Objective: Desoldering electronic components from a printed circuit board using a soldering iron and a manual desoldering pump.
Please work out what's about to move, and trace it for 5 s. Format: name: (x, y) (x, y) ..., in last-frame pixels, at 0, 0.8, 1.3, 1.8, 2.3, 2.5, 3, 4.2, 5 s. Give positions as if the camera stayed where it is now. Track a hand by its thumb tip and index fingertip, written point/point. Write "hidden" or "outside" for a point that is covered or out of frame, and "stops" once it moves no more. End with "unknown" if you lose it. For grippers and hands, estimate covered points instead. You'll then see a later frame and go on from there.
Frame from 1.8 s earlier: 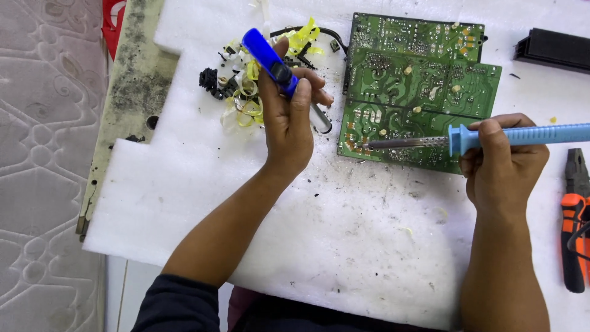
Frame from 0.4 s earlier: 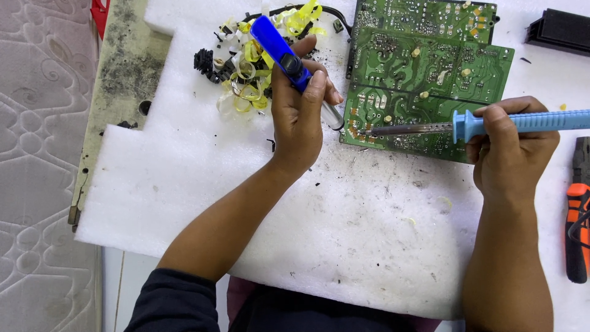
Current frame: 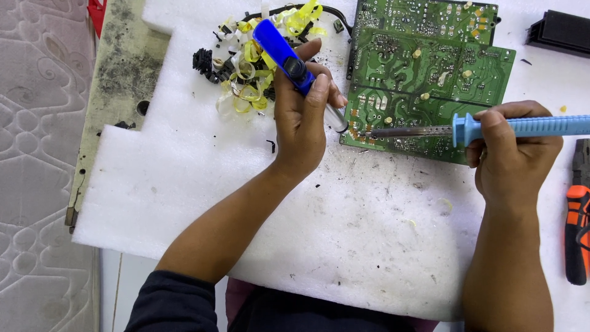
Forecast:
blue and silver desoldering pump: (304, 83) (207, 67) (304, 89) (308, 91) (310, 91) (312, 93) (314, 94) (309, 97) (276, 75)
light blue soldering iron: (479, 129) (487, 137) (477, 142) (472, 144) (469, 146) (462, 153) (453, 161) (485, 134) (480, 133)
left hand: (322, 82)/(316, 48) (225, 59)/(198, 18) (320, 86)/(323, 70) (325, 88)/(328, 70) (328, 90)/(329, 70) (329, 92)/(331, 71) (331, 93)/(333, 72) (319, 95)/(337, 100) (263, 58)/(279, 45)
right hand: (489, 110)/(489, 121) (493, 128)/(501, 133) (492, 124)/(491, 137) (485, 125)/(492, 142) (482, 130)/(490, 141) (470, 137)/(484, 147) (453, 151)/(468, 154) (502, 113)/(501, 132) (496, 112)/(493, 130)

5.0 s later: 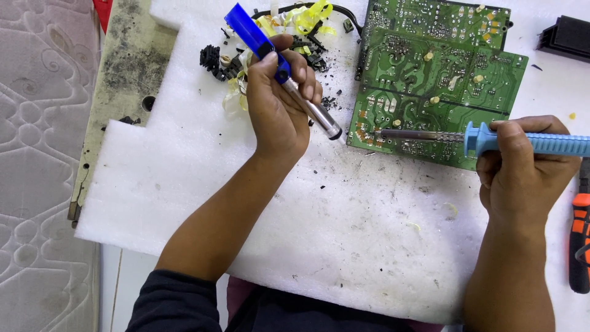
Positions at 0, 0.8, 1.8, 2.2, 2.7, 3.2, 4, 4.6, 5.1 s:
blue and silver desoldering pump: (285, 76) (314, 77) (313, 84) (314, 84) (315, 86) (317, 87) (325, 92) (288, 95) (282, 75)
light blue soldering iron: (489, 140) (485, 142) (458, 169) (458, 166) (469, 154) (466, 158) (474, 155) (493, 143) (500, 142)
left hand: (273, 58)/(289, 45) (329, 77)/(321, 45) (326, 82)/(321, 49) (327, 83)/(322, 50) (329, 84)/(323, 51) (332, 86)/(327, 54) (339, 92)/(338, 61) (235, 70)/(302, 109) (275, 59)/(288, 37)
right hand: (507, 119)/(503, 137) (501, 123)/(497, 138) (459, 158)/(473, 161) (457, 155)/(470, 155) (470, 143)/(487, 146) (464, 144)/(480, 150) (477, 143)/(484, 145) (506, 125)/(511, 142) (512, 126)/(516, 139)

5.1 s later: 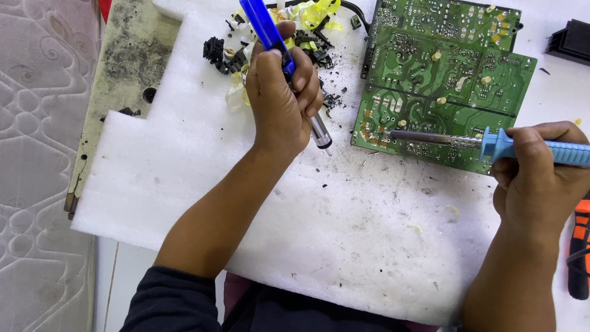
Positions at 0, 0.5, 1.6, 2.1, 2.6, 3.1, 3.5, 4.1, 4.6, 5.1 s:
blue and silver desoldering pump: (289, 70) (311, 74) (326, 74) (323, 78) (324, 81) (330, 85) (333, 90) (358, 112) (292, 73) (290, 76)
light blue soldering iron: (507, 146) (498, 145) (482, 152) (474, 161) (470, 166) (471, 166) (473, 165) (522, 147) (505, 148) (504, 144)
left hand: (282, 54)/(296, 32) (326, 73)/(321, 45) (343, 76)/(335, 39) (341, 80)/(332, 43) (340, 82)/(334, 45) (347, 88)/(343, 53) (350, 91)/(347, 58) (380, 125)/(390, 100) (283, 47)/(307, 40) (269, 47)/(305, 43)
right hand: (520, 130)/(524, 144) (513, 126)/(515, 144) (484, 140)/(493, 144) (468, 155)/(479, 149) (464, 162)/(473, 153) (465, 164)/(472, 157) (467, 162)/(475, 157) (539, 136)/(536, 143) (517, 134)/(518, 143) (529, 124)/(519, 137)

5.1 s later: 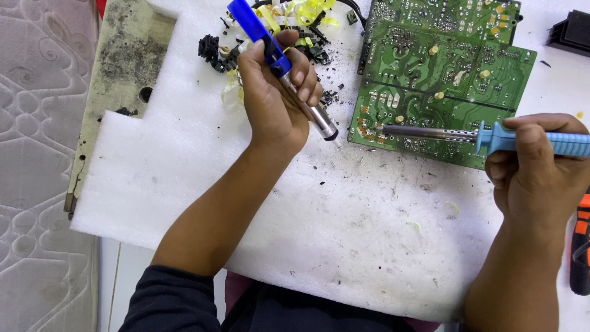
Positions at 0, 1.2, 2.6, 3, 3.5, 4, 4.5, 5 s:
blue and silver desoldering pump: (284, 73) (314, 99) (290, 74) (307, 73) (317, 79) (316, 76) (311, 75) (311, 78)
light blue soldering iron: (502, 139) (433, 146) (505, 138) (515, 129) (494, 132) (492, 138) (479, 154) (466, 170)
left hand: (262, 44)/(299, 39) (277, 87)/(313, 64) (276, 52)/(282, 37) (321, 69)/(317, 43) (334, 77)/(330, 50) (331, 76)/(331, 51) (324, 72)/(324, 42) (323, 75)/(322, 43)
right hand: (527, 118)/(517, 132) (399, 156)/(425, 144) (506, 159)/(510, 130) (561, 122)/(541, 128) (528, 119)/(515, 129) (516, 132)/(510, 132) (500, 153)/(488, 146) (475, 178)/(465, 166)

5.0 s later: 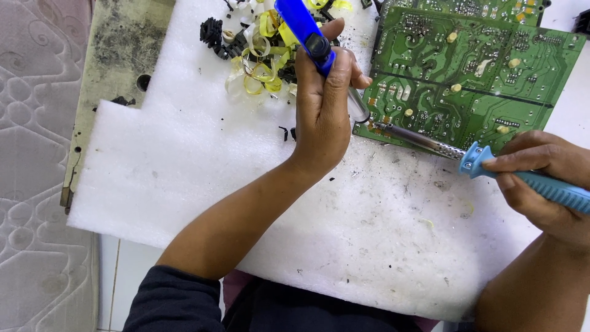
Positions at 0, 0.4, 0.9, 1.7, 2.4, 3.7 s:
blue and silver desoldering pump: (326, 65) (331, 69) (334, 72) (367, 80) (293, 55) (338, 62)
light blue soldering iron: (489, 166) (487, 168) (488, 165) (547, 134) (527, 131) (515, 118)
left hand: (340, 61)/(339, 26) (348, 68)/(344, 30) (350, 69)/(348, 34) (395, 97)/(408, 73) (278, 21)/outside (355, 64)/(353, 27)
right hand: (498, 176)/(488, 162) (493, 180)/(484, 166) (496, 176)/(488, 164) (546, 143)/(561, 128) (547, 120)/(545, 120) (523, 100)/(521, 111)

